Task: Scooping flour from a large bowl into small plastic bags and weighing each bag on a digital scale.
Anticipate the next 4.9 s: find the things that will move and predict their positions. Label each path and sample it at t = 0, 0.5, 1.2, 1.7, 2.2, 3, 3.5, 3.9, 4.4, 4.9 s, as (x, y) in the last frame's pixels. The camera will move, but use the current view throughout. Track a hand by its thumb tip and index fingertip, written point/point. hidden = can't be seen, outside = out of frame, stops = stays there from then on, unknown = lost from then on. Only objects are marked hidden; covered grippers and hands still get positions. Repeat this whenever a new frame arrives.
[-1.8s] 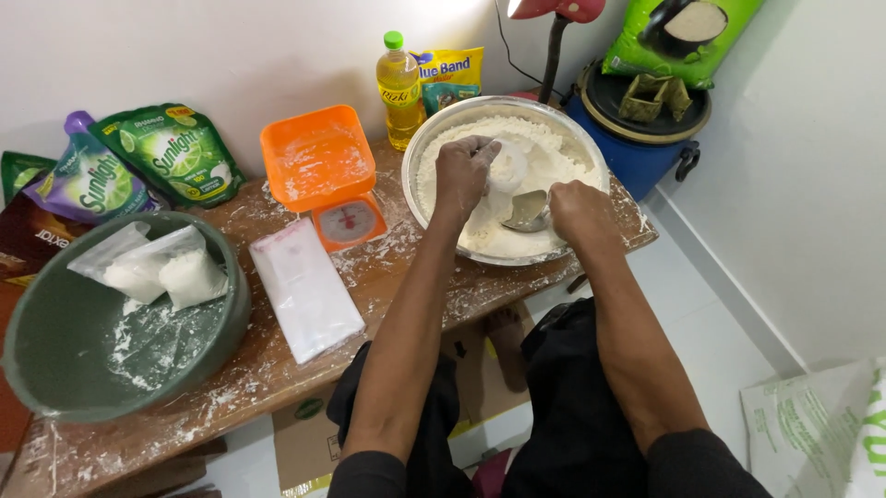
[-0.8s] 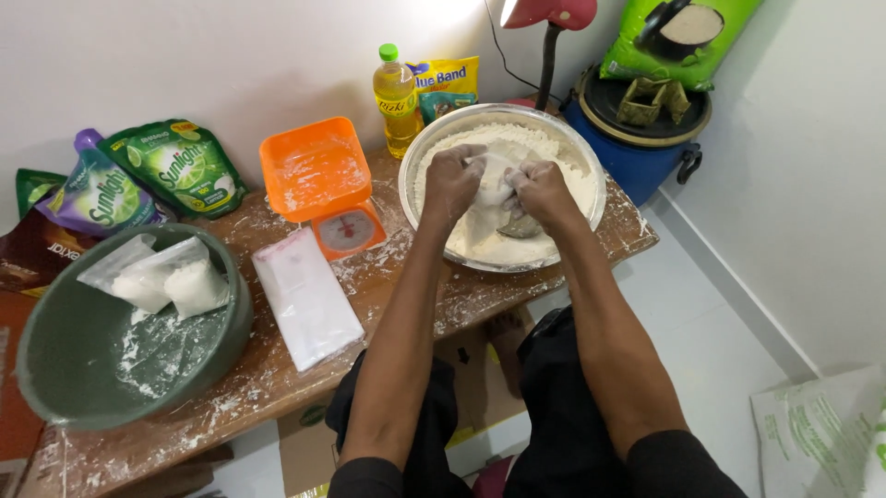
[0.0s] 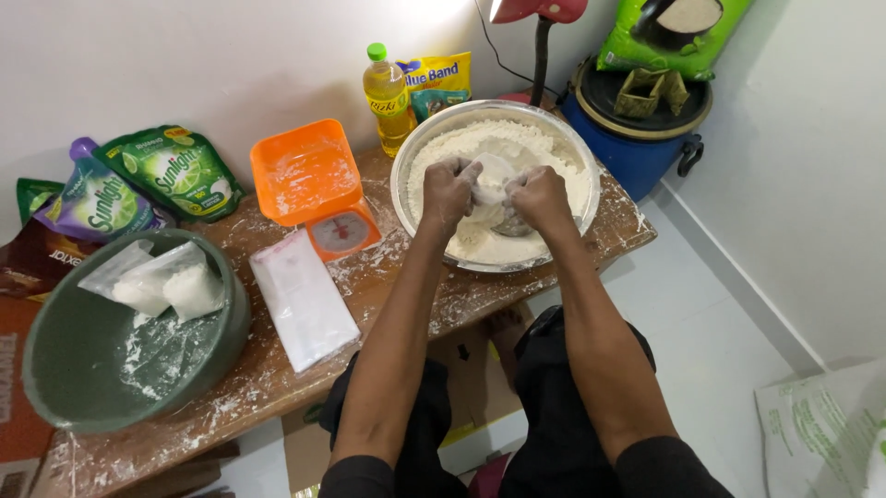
small clear plastic bag of flour: (491, 184) (485, 175) (436, 173) (388, 166) (318, 144) (289, 153) stops
left hand: (479, 163)/(480, 173) (468, 152)/(469, 160) (415, 137)/(417, 146) (354, 133)/(359, 141) (256, 106)/(271, 115) (238, 131)/(251, 137) (252, 132)/(261, 139) (213, 109)/(242, 135) (199, 128)/(240, 159) (178, 198)/(216, 197)
right hand: (510, 193)/(511, 204) (512, 173)/(510, 187) (458, 150)/(461, 169) (403, 138)/(412, 157) (324, 110)/(346, 129) (300, 130)/(318, 146) (298, 138)/(316, 150) (287, 126)/(317, 149) (298, 133)/(327, 147) (347, 151)/(354, 147)

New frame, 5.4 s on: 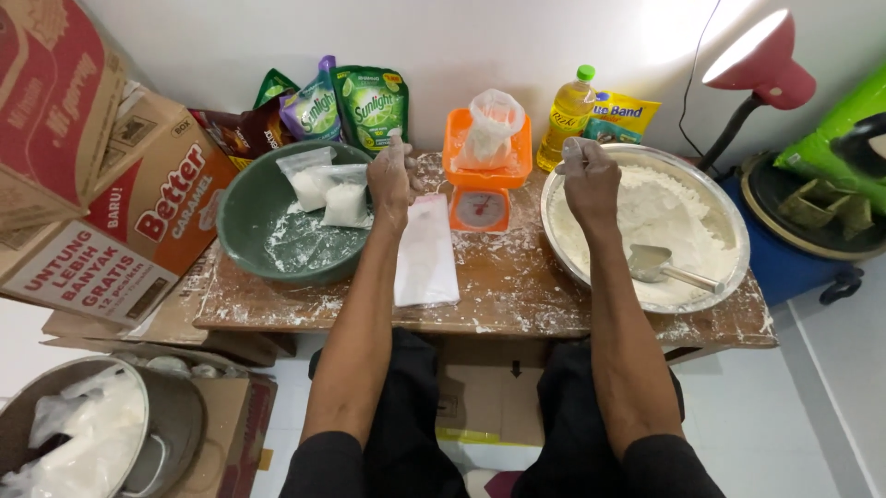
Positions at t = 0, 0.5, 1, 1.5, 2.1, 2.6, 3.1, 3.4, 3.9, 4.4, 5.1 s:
small clear plastic bag of flour: (490, 129) (490, 129) (490, 129) (496, 124) (495, 127) (510, 111) (574, 130) (594, 167) (619, 208) (629, 218) (637, 212)
left hand: (394, 137)/(410, 146) (414, 122)/(429, 147) (465, 94)/(462, 114) (491, 106)/(479, 125) (484, 103)/(489, 114) (497, 86)/(504, 94) (570, 98)/(569, 115) (595, 132)/(588, 151) (628, 181)/(629, 170) (637, 181)/(631, 193) (637, 184)/(628, 193)
right hand: (568, 142)/(564, 147) (557, 138)/(553, 144) (538, 124)/(535, 133) (518, 117)/(514, 132) (510, 118)/(504, 131) (528, 110)/(523, 116) (594, 119)/(585, 131) (626, 148)/(620, 166) (647, 176)/(637, 192) (652, 210)/(655, 191) (679, 269)/(671, 276)

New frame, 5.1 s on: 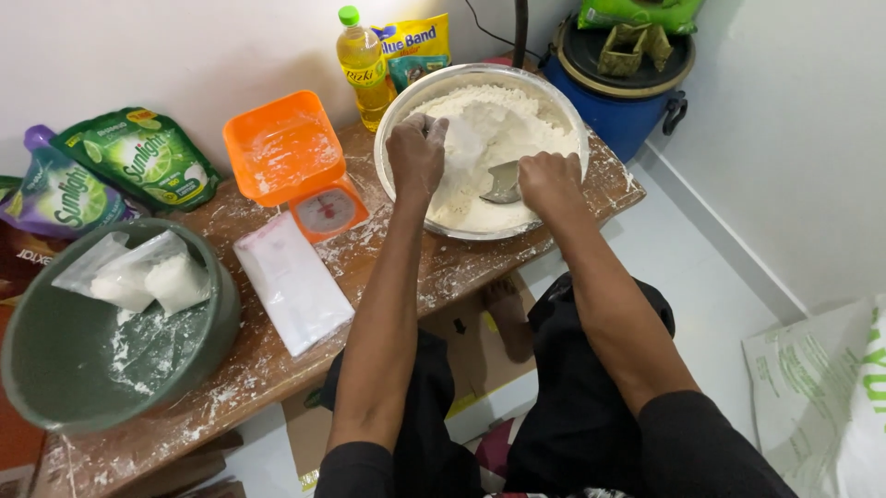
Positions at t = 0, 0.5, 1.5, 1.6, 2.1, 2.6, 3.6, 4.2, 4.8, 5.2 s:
small clear plastic bag of flour: (462, 145) (462, 146) (470, 150) (474, 149) (490, 161) (501, 156) (499, 147) (493, 143) (478, 141) (482, 147)
metal scoop: (505, 183) (501, 180) (546, 143) (544, 141) (524, 160) (504, 154) (486, 146) (532, 121) (504, 178) (506, 181)
left hand: (444, 120)/(442, 132) (442, 121)/(439, 132) (455, 123)/(453, 128) (461, 123)/(459, 131) (483, 132)/(481, 136) (487, 131)/(488, 133) (475, 129)/(479, 129) (473, 122)/(474, 119) (466, 112)/(468, 111) (475, 116)/(477, 114)
right hand: (528, 181)/(526, 189) (531, 177)/(530, 189) (593, 158)/(590, 147) (590, 158)/(588, 143) (566, 174)/(568, 165) (527, 129)/(536, 148) (531, 152)/(527, 149) (600, 137)/(594, 135) (538, 168)/(537, 172) (538, 176)/(537, 181)

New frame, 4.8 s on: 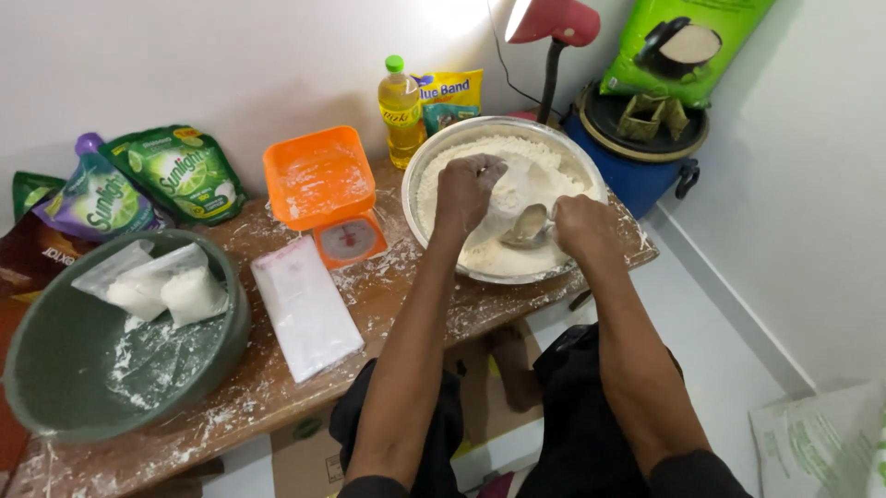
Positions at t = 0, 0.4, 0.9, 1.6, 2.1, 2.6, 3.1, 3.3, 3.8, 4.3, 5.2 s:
small clear plastic bag of flour: (509, 191) (512, 197) (509, 207) (512, 196) (503, 196) (452, 185) (368, 161) (337, 161) (295, 158) (301, 167) (298, 168)
left hand: (500, 163)/(502, 163) (510, 168)/(511, 166) (516, 174)/(517, 170) (504, 171)/(500, 178) (491, 167)/(488, 174) (433, 150)/(434, 159) (326, 118)/(335, 131) (288, 111)/(300, 126) (245, 123)/(258, 135) (257, 141)/(270, 147) (265, 122)/(273, 147)
right hand: (563, 221)/(561, 225) (562, 228)/(560, 233) (528, 194)/(533, 212) (535, 188)/(533, 205) (528, 183)/(529, 206) (480, 159)/(482, 182) (389, 121)/(406, 153) (357, 114)/(375, 147) (316, 122)/(332, 139) (325, 139)/(340, 158) (304, 142)/(331, 167)

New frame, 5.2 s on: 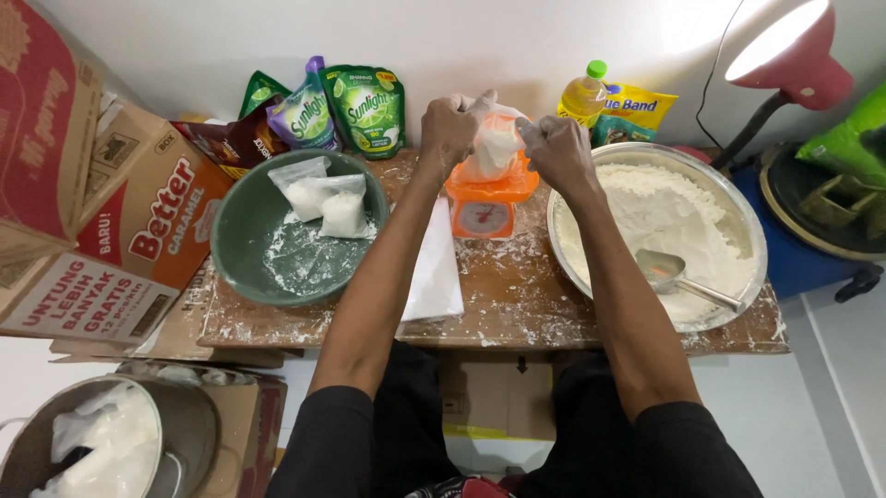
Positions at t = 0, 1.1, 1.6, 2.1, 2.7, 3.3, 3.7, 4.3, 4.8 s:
small clear plastic bag of flour: (494, 142) (495, 153) (495, 153) (495, 153) (494, 147) (497, 148) (499, 150) (508, 131) (571, 162)
left hand: (490, 95)/(481, 117) (416, 134)/(423, 162) (407, 146)/(413, 165) (439, 142)/(437, 161) (480, 116)/(459, 114) (485, 116)/(480, 136) (490, 112)/(476, 140) (501, 88)/(491, 116) (571, 117)/(551, 137)
right hand: (516, 124)/(527, 153) (571, 165)/(586, 203) (566, 176)/(565, 190) (554, 164)/(556, 175) (536, 133)/(543, 148) (512, 130)/(537, 147) (515, 130)/(546, 148) (527, 106)/(558, 133) (594, 126)/(613, 162)

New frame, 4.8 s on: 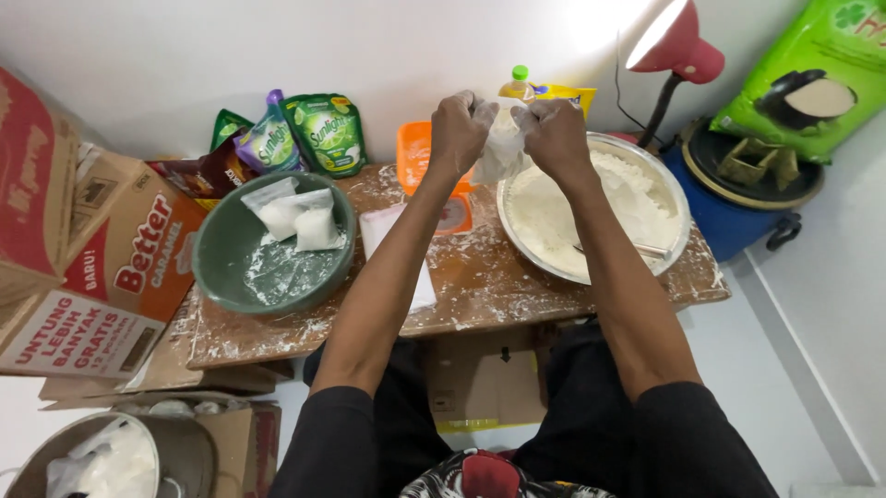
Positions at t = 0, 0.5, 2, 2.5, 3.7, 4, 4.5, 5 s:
small clear plastic bag of flour: (501, 142) (550, 184) (595, 195) (596, 190) (592, 197) (593, 198) (594, 198) (604, 201)
metal scoop: (640, 249) (640, 249) (597, 236) (615, 234) (629, 221) (622, 218) (640, 223) (689, 230)
left hand: (493, 103)/(480, 123) (549, 145)/(547, 149) (583, 167)/(583, 179) (587, 162)/(585, 175) (587, 169)/(584, 179) (588, 170)/(587, 179) (589, 169)/(586, 178) (597, 176)/(591, 186)
right hand: (514, 109)/(536, 138) (569, 155)/(568, 170) (611, 203)/(582, 206) (636, 233)/(649, 227) (642, 246)/(640, 257) (631, 242)/(630, 251) (662, 247)/(654, 255) (725, 258)/(715, 266)

